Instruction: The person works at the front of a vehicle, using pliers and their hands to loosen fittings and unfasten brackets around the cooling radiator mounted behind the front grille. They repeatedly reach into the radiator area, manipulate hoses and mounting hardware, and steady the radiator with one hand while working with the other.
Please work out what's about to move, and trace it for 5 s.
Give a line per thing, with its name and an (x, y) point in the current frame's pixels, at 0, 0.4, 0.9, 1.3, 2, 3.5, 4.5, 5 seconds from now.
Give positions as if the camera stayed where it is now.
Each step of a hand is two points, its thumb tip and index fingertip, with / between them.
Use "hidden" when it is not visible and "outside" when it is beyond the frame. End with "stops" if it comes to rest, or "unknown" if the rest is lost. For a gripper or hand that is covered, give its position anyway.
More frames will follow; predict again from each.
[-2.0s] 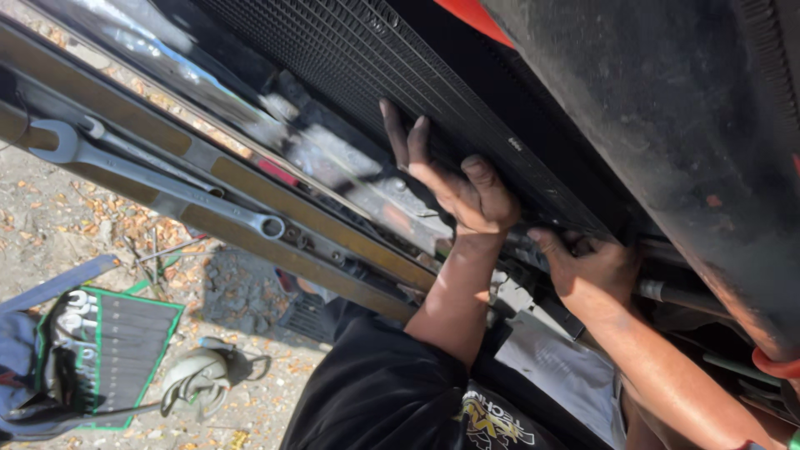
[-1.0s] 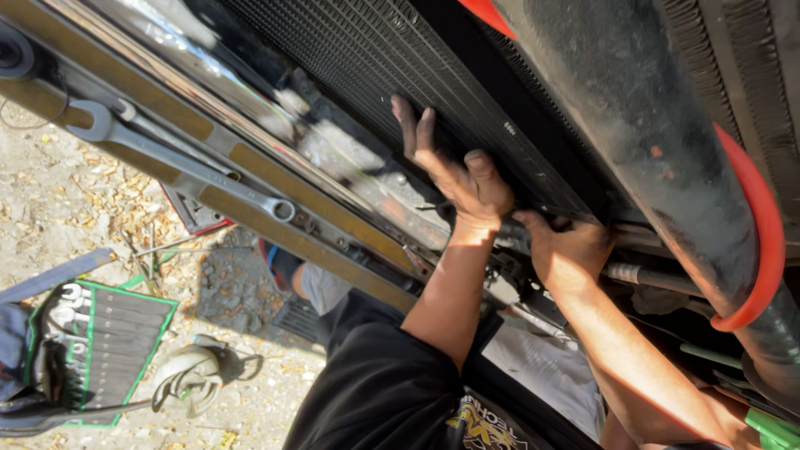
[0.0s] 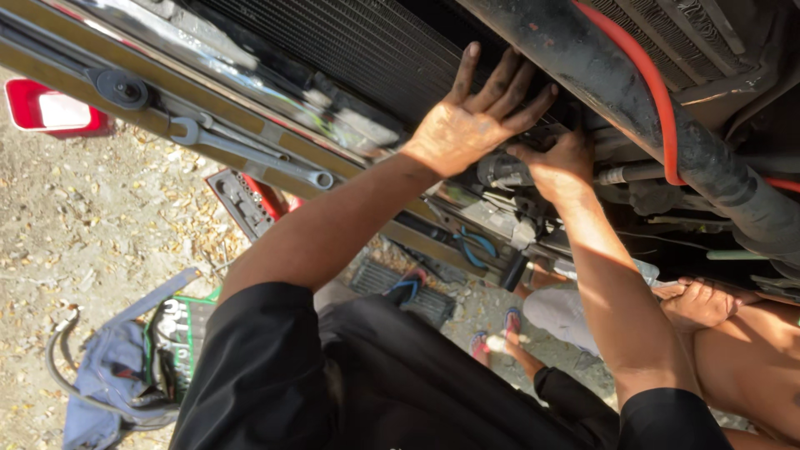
small metal mounting bracket: hidden hidden hidden hidden hidden (498, 134) (499, 131) (504, 118)
left hand: (515, 114)/(550, 86) (517, 128)/(550, 98) (502, 136)/(527, 106) (496, 141)/(507, 128) (492, 142)/(531, 118) (447, 123)/(480, 111) (472, 121)/(492, 114) (490, 115)/(516, 106)
right hand: (508, 150)/(532, 110) (509, 158)/(534, 132) (506, 166)/(532, 133) (485, 161)/(500, 141) (482, 160)/(500, 140) (515, 128)/(532, 119) (517, 144)/(538, 127) (517, 131)/(536, 115)

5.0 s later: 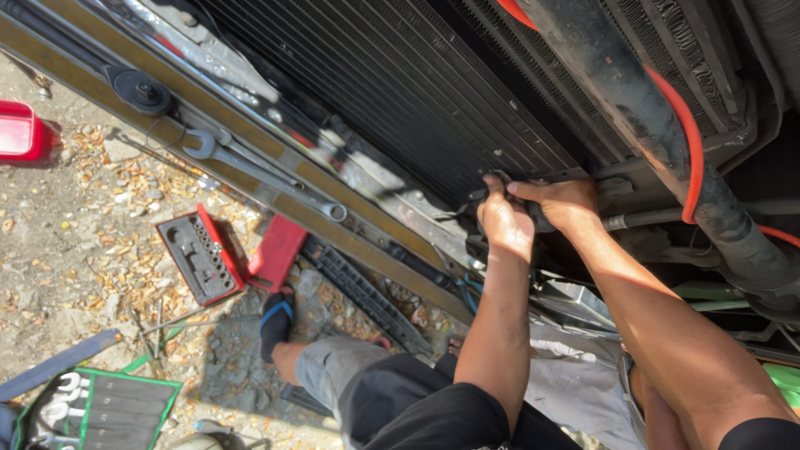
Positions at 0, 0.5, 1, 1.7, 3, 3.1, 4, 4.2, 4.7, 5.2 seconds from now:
left hand: (486, 175)/(508, 170) (479, 161)/(499, 156) (499, 161)/(507, 156) (482, 162)/(501, 157) (511, 171)/(498, 182) (511, 175)/(498, 186) (503, 186)/(492, 193) (503, 188)/(493, 196) (503, 184)/(490, 195) (504, 187)/(496, 186)
right hand: (513, 189)/(527, 178) (510, 179)/(526, 165) (512, 167)/(527, 151) (523, 162)/(531, 168) (522, 167)/(526, 159) (520, 172)/(527, 161) (511, 183)/(520, 178) (512, 186)/(523, 175) (516, 190)/(526, 180) (511, 191)/(526, 182)

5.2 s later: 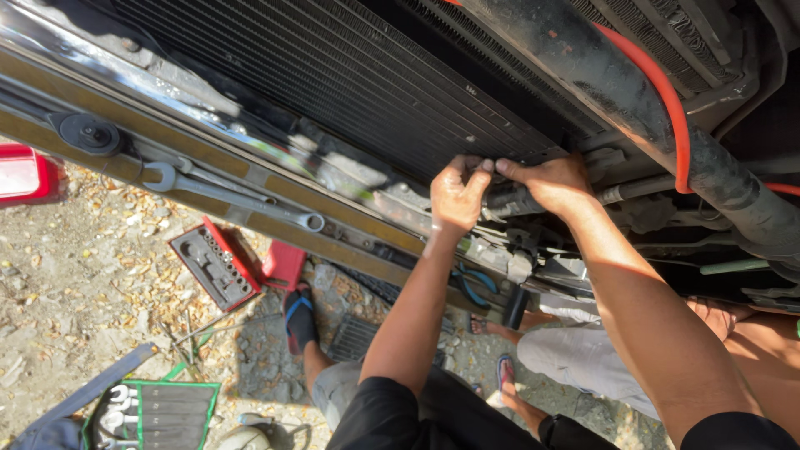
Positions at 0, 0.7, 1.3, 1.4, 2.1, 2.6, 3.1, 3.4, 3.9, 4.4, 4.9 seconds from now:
blue-handled long-nose pliers: (468, 278) (468, 278) (430, 264) (421, 261) (427, 290) (432, 261) (431, 257) (446, 253) (437, 255) (449, 254) (469, 246)
small metal mounting bracket: (482, 166) (476, 180) (476, 180) (476, 180) (457, 186) (444, 190) (439, 189) (436, 189) hidden hidden hidden
left hand: (491, 165)/(484, 164) (469, 324)/(459, 321) (438, 252)/(431, 245) (455, 216)/(454, 200) (428, 201)/(447, 174) (422, 199)/(443, 177) (421, 202)/(434, 173) (417, 209)/(434, 170) (427, 224)/(447, 178) (458, 230)/(470, 190) (453, 220)/(455, 185)
right hand: (500, 167)/(517, 154) (485, 165)/(502, 145) (420, 303)/(429, 260) (417, 300)/(426, 260) (422, 323)/(410, 303) (430, 293)/(412, 264) (429, 288)/(415, 267) (446, 279)/(428, 259) (441, 252)/(418, 250) (447, 258)/(433, 264) (479, 268)/(446, 255)

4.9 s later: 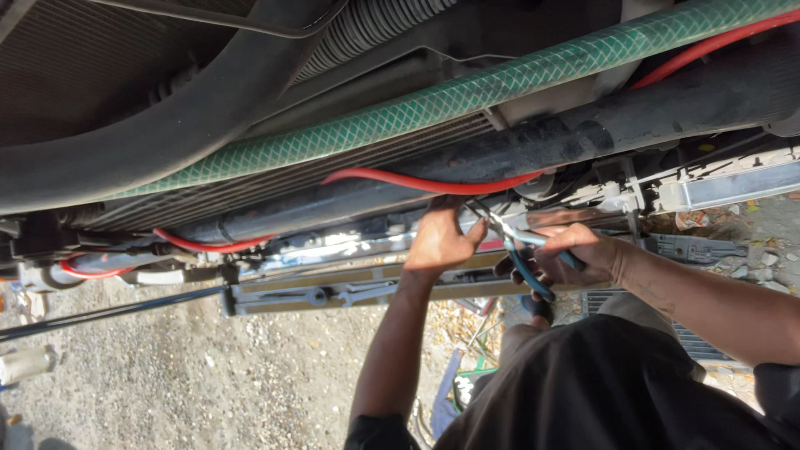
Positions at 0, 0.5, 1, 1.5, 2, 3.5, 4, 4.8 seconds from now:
blue-handled long-nose pliers: (511, 236) (507, 247) (496, 254) (500, 254) (507, 242) (496, 238) (481, 246) (480, 251)
left hand: (485, 221)/(474, 188) (492, 221)/(486, 211) (482, 216)/(480, 211) (457, 226)/(458, 221) (434, 221)/(431, 213) (474, 229)/(459, 179) (459, 221)/(451, 199) (456, 225)/(462, 200)
right hand: (537, 249)/(507, 248) (522, 267)/(503, 252) (498, 274)/(487, 259) (507, 273)/(492, 263) (526, 248)/(499, 261) (529, 262)/(495, 254) (493, 288)/(469, 270) (491, 297)/(464, 272)

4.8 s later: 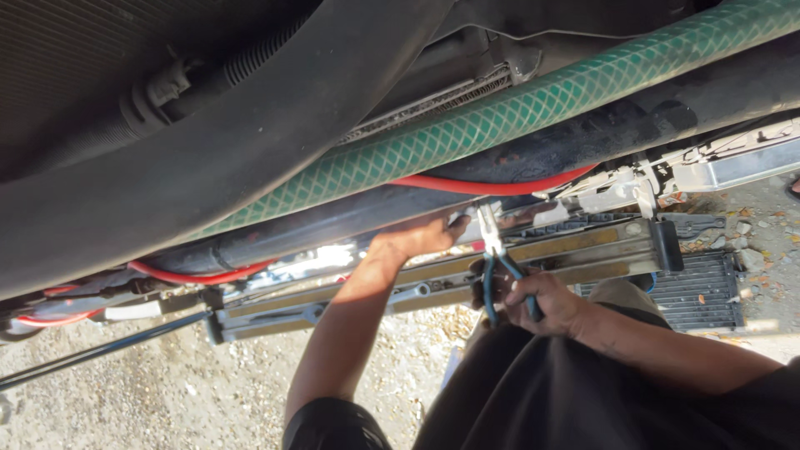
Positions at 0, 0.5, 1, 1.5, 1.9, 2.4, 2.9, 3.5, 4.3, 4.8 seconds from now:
blue-handled long-nose pliers: (494, 247) (498, 244) (475, 250) (560, 268) (602, 240) (579, 273) stops
small metal mounting bracket: hidden hidden hidden (485, 187) (494, 171) (506, 162) (520, 154) (514, 149) (496, 129) (504, 128)
left hand: (465, 223)/(467, 196) (461, 232)/(466, 198) (450, 233)/(474, 192) (492, 202)/(480, 181) (502, 186)/(491, 162) (518, 172)/(501, 153) (521, 162)/(514, 153) (517, 157)/(512, 146) (508, 132)/(496, 123) (504, 128)/(493, 127)
right hand: (510, 294)/(477, 271) (513, 282)/(484, 265) (470, 292)/(455, 267) (575, 294)/(583, 262) (608, 262)/(596, 214) (558, 172)/(554, 146) (527, 142)/(534, 126) (519, 138)/(521, 75) (498, 121)/(509, 86) (501, 122)/(503, 91)

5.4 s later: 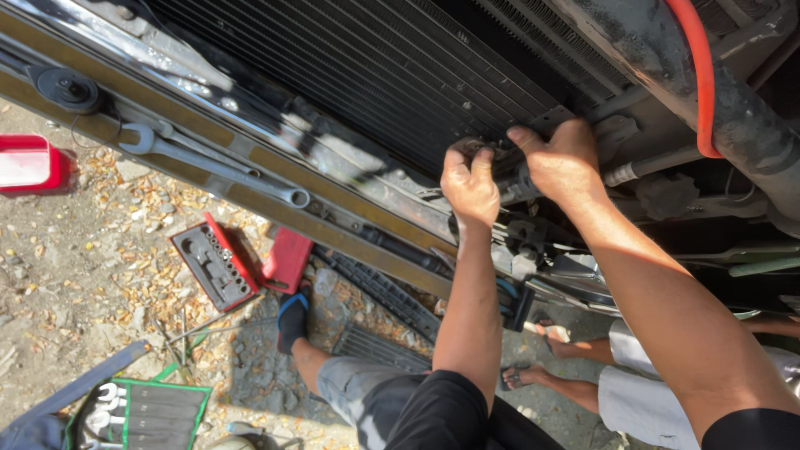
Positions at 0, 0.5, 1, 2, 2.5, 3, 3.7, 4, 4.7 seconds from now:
left hand: (487, 148)/(479, 147) (490, 144)/(482, 143) (482, 147)/(482, 144) (477, 160)/(478, 160) (470, 160)/(474, 167) (491, 165)/(478, 160) (470, 149)/(475, 151) (466, 146)/(469, 149) (454, 136)/(470, 144)
right hand: (511, 131)/(525, 136) (512, 129)/(520, 115) (518, 128)/(531, 140) (509, 135)/(529, 149) (500, 148)/(518, 142) (502, 141)/(513, 144) (505, 134)/(515, 132) (505, 133)/(518, 139) (496, 140)/(530, 115)

